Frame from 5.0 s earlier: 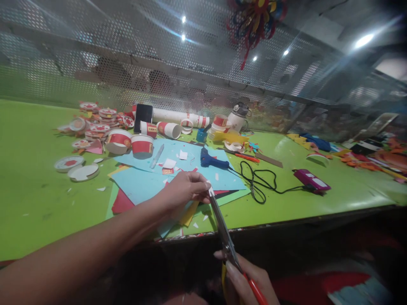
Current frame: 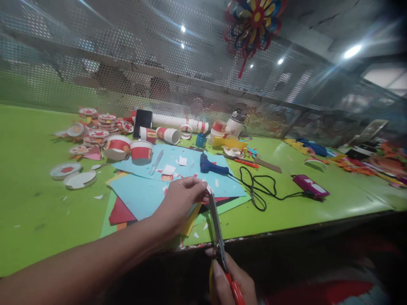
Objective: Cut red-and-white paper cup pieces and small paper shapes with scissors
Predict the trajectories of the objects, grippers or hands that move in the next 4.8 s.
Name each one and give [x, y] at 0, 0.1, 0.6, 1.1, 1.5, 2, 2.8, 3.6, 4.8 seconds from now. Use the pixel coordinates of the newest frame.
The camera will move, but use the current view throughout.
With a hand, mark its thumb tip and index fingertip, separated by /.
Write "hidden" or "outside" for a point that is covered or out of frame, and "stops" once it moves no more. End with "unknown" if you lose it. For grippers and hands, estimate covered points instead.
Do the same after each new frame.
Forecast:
scissors with red and yellow handles: [220, 249] [220, 249] [219, 249] [220, 249] [219, 249] [219, 249] [219, 249] [219, 250] [228, 254]
right hand: [215, 262]/[204, 257] [214, 262]/[203, 257] [211, 261]/[205, 263] [211, 265]/[205, 257] [213, 262]/[205, 258] [212, 267]/[208, 254] [211, 261]/[205, 261] [212, 263]/[205, 261] [219, 277]/[212, 264]

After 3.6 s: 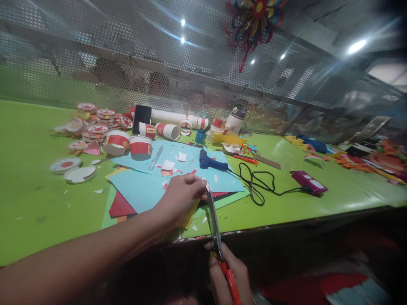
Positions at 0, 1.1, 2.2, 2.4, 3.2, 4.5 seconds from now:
scissors with red and yellow handles: [218, 242] [226, 246] stops
right hand: [210, 255]/[203, 253] [217, 268]/[211, 256] [222, 267]/[212, 251] [223, 269]/[213, 253] [222, 267]/[212, 254] [218, 265]/[210, 252]

